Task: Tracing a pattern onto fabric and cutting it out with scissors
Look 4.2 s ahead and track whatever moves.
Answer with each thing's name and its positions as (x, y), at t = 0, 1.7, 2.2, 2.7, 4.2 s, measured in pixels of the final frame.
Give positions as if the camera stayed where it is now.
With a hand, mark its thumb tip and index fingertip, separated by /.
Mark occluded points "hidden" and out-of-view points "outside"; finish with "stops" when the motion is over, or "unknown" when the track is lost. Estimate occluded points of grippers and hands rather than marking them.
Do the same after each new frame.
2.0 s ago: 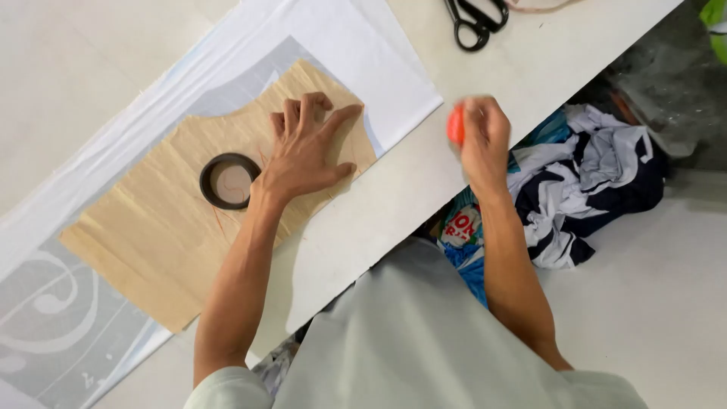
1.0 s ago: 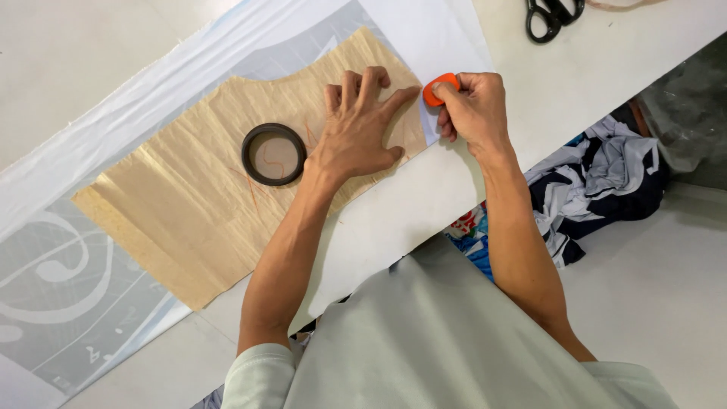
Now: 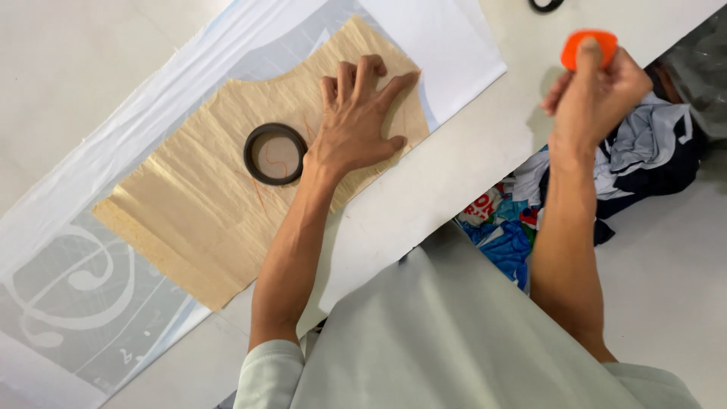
orange tailor's chalk: (590, 51) hidden outside hidden hidden
large brown paper pattern: (248, 165) (271, 168) (240, 176) stops
curved cardboard template: hidden hidden outside outside (412, 137)
left hand: (398, 141)/(412, 79) (270, 151)/(287, 145) (242, 176)/(254, 169) (214, 189)/(236, 171) (434, 256)/(424, 263)

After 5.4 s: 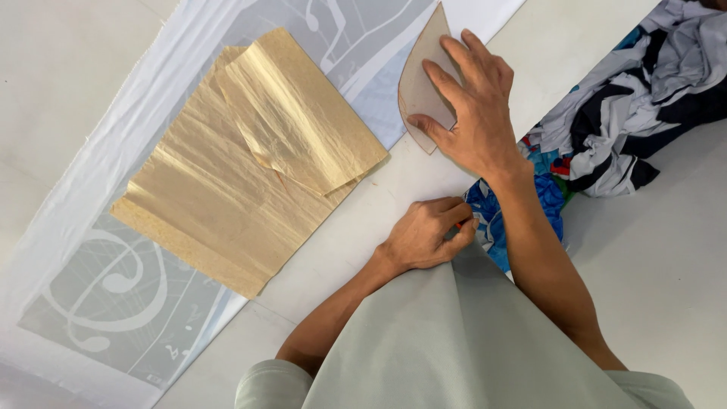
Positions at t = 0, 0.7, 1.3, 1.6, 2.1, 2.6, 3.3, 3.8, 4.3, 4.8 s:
orange tailor's chalk: (463, 223) (461, 223) (461, 223) (462, 222) (461, 224) (461, 225) (461, 223) (451, 219) (394, 42) outside
left hand: (472, 220)/(463, 231) (472, 219)/(459, 230) (473, 220)/(462, 229) (474, 220)/(460, 230) (474, 220)/(460, 230) (474, 220)/(462, 231) (474, 220)/(460, 231) (474, 215)/(460, 228) (417, 22)/(396, 42) outside

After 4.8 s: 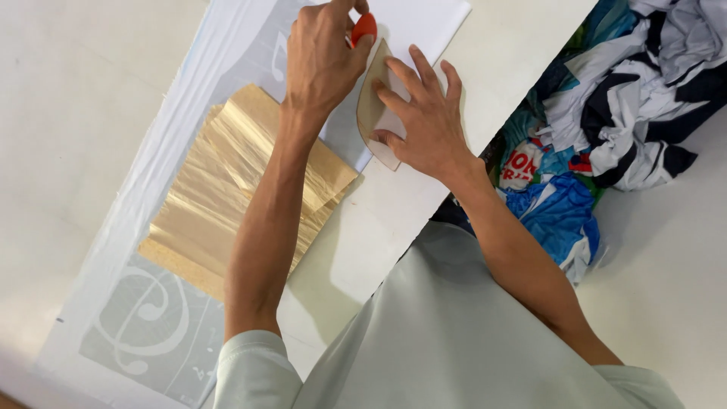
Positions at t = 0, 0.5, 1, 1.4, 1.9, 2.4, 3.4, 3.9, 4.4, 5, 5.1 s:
orange tailor's chalk: (363, 31) (369, 29) (370, 31) (360, 55) (350, 88) (348, 115) (356, 135) (373, 159) (420, 209) (409, 204) (414, 195)
curved cardboard template: (379, 105) (377, 106) (378, 107) (378, 106) (378, 106) (378, 105) (378, 107) (382, 108) (401, 96) (511, 35) (530, 13)
left hand: (356, 36)/(360, 16) (365, 31)/(374, 15) (365, 35)/(373, 21) (358, 59)/(363, 52) (350, 90)/(349, 85) (354, 113)/(350, 116) (364, 128)/(360, 134) (376, 152)/(372, 155) (420, 208)/(410, 204) (410, 203)/(396, 196) (415, 196)/(400, 187)
right hand: (374, 136)/(378, 91) (373, 137)/(376, 91) (374, 137)/(377, 90) (372, 136)/(377, 91) (373, 136)/(376, 88) (376, 134)/(376, 87) (374, 132)/(384, 84) (375, 134)/(385, 84) (397, 113)/(401, 76) (508, 89)/(527, 54) (522, 67)/(543, 33)

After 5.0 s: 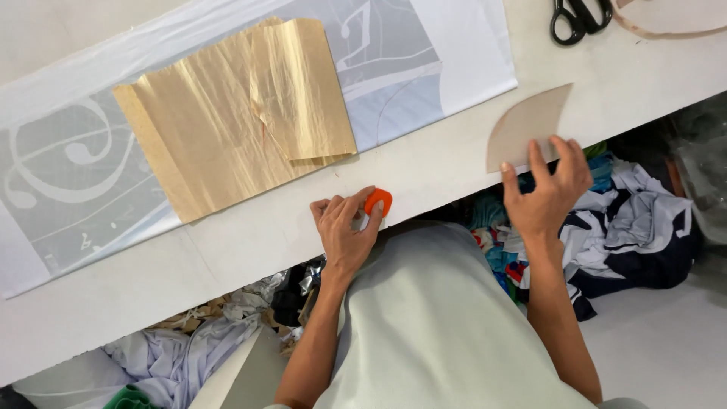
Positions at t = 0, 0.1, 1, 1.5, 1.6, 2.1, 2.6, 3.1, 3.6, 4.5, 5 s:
orange tailor's chalk: (378, 203) (386, 198) (582, 96) (609, 74) stops
curved cardboard template: (527, 127) (548, 121) (599, 83) stops
black tailor's scissors: (577, 14) (577, 14) outside outside outside outside outside outside outside (538, 10) (525, 13)
left hand: (380, 202)/(373, 188) (388, 198)/(381, 183) (597, 93)/(583, 88) (544, 123)/(542, 118) (493, 147)/(491, 141) (550, 117)/(508, 93) (541, 114)/(504, 90) stops
right hand: (504, 163)/(531, 146) (523, 153)/(550, 138) (562, 34)/outside (569, 15)/outside (583, 9)/outside outside outside outside outside outside outside

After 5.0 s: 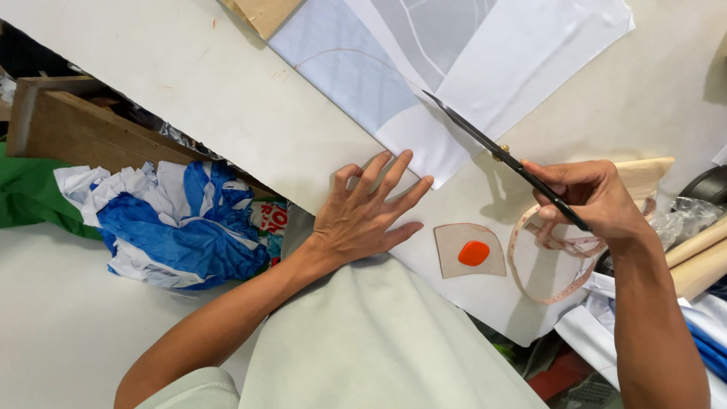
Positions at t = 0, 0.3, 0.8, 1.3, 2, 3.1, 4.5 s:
black tailor's scissors: (507, 159) (499, 153) (525, 166) (522, 173) (496, 141) (483, 121) (476, 88)
right hand: (539, 215)/(525, 165) (530, 207)/(519, 159) (567, 226)/(555, 177) (562, 235)/(551, 184) (533, 195)/(518, 146) (532, 175)/(508, 122) (543, 135)/(501, 83)

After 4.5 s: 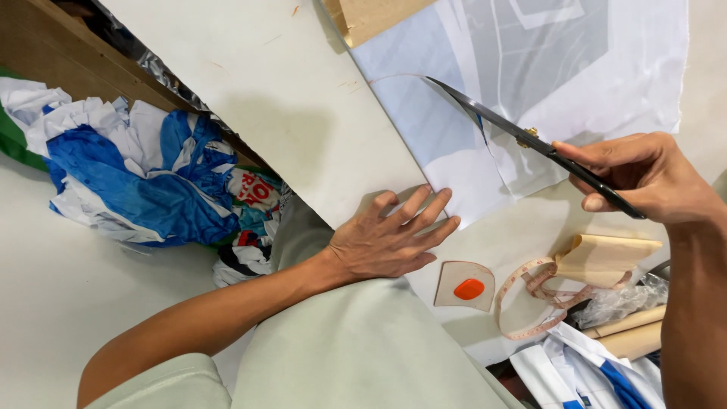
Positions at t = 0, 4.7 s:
left hand: (433, 250)/(452, 218) (419, 234)/(436, 213)

